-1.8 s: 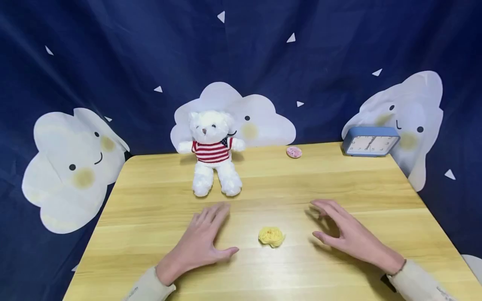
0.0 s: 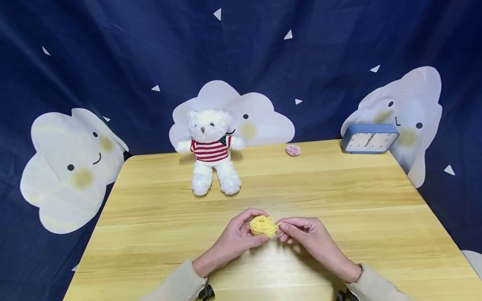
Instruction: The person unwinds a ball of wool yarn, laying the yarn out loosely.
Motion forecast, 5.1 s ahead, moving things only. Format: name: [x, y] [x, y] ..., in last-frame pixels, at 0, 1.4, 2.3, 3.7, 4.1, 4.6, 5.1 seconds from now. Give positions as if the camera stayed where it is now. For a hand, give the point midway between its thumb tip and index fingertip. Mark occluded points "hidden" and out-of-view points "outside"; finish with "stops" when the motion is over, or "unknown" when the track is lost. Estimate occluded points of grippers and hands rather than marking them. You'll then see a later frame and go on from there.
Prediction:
yellow wool yarn ball: [263, 226] [231, 214] [229, 210] [244, 214] [243, 213] [237, 212] [225, 208]
left hand: [267, 228] [238, 211] [234, 207] [244, 213] [243, 212] [237, 210] [227, 206]
right hand: [278, 228] [330, 214] [345, 211] [256, 208] [261, 215] [286, 205] [316, 200]

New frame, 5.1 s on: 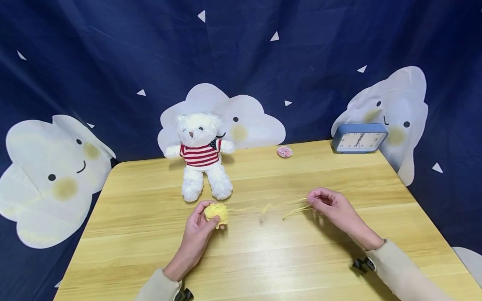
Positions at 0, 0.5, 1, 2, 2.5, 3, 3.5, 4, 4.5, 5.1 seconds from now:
left hand: [218, 212] [212, 212] [219, 210] [220, 211] [220, 209] [217, 212] [213, 211] [207, 207] [217, 209] [216, 210]
right hand: [308, 202] [327, 202] [322, 202] [241, 219] [261, 209] [290, 199] [317, 198] [330, 203] [329, 209] [326, 208]

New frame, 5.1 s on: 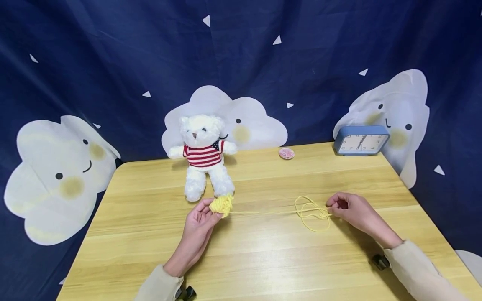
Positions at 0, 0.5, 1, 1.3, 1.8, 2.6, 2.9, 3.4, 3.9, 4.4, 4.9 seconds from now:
right hand: [328, 209] [310, 203] [266, 210] [245, 219] [276, 202] [312, 199] [323, 201] [327, 205] [327, 208] [308, 196] [263, 205]

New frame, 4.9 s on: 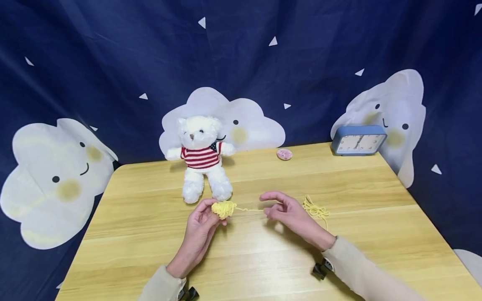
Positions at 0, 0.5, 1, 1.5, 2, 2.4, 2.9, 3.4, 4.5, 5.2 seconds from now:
yellow wool yarn ball: [224, 209] [223, 212] [215, 210] [211, 212] [208, 209] [210, 209] [215, 209] [218, 209] stops
left hand: [220, 209] [221, 211] [213, 210] [209, 209] [205, 207] [207, 208] [211, 208] [216, 209] stops
right hand: [261, 206] [250, 214] [278, 206] [308, 199] [325, 202] [333, 203] [328, 203] [312, 198] [240, 212] [259, 205]

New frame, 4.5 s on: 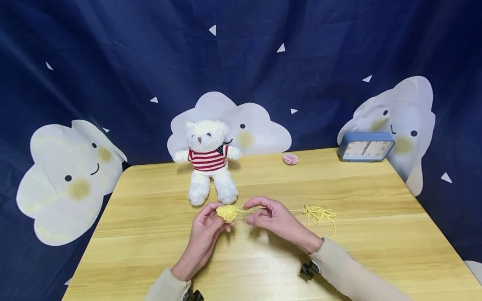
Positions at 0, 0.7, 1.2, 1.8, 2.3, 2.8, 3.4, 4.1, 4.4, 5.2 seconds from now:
yellow wool yarn ball: [227, 213] [226, 213] [219, 210] [214, 213] [210, 211] [216, 208] [221, 207] [224, 209] [226, 209] [222, 209]
left hand: [225, 213] [223, 213] [214, 209] [209, 211] [206, 209] [210, 210] [216, 210] stops
right hand: [245, 215] [265, 209] [285, 209] [313, 204] [331, 209] [333, 214] [318, 199] [259, 218] [250, 220] [266, 213]

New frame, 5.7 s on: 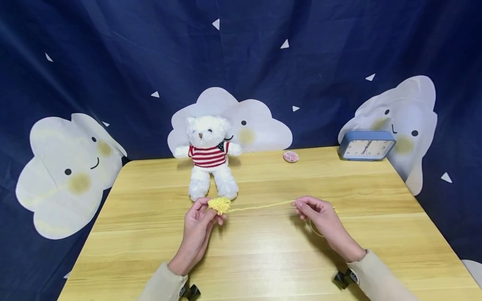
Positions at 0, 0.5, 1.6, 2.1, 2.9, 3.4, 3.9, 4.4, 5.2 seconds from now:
yellow wool yarn ball: [219, 205] [218, 205] [220, 206] [222, 206] [226, 206] [229, 205] [224, 205] [220, 204] [214, 205]
right hand: [294, 205] [320, 202] [326, 207] [316, 198] [254, 206] [246, 213] [266, 201] [290, 194] [332, 191]

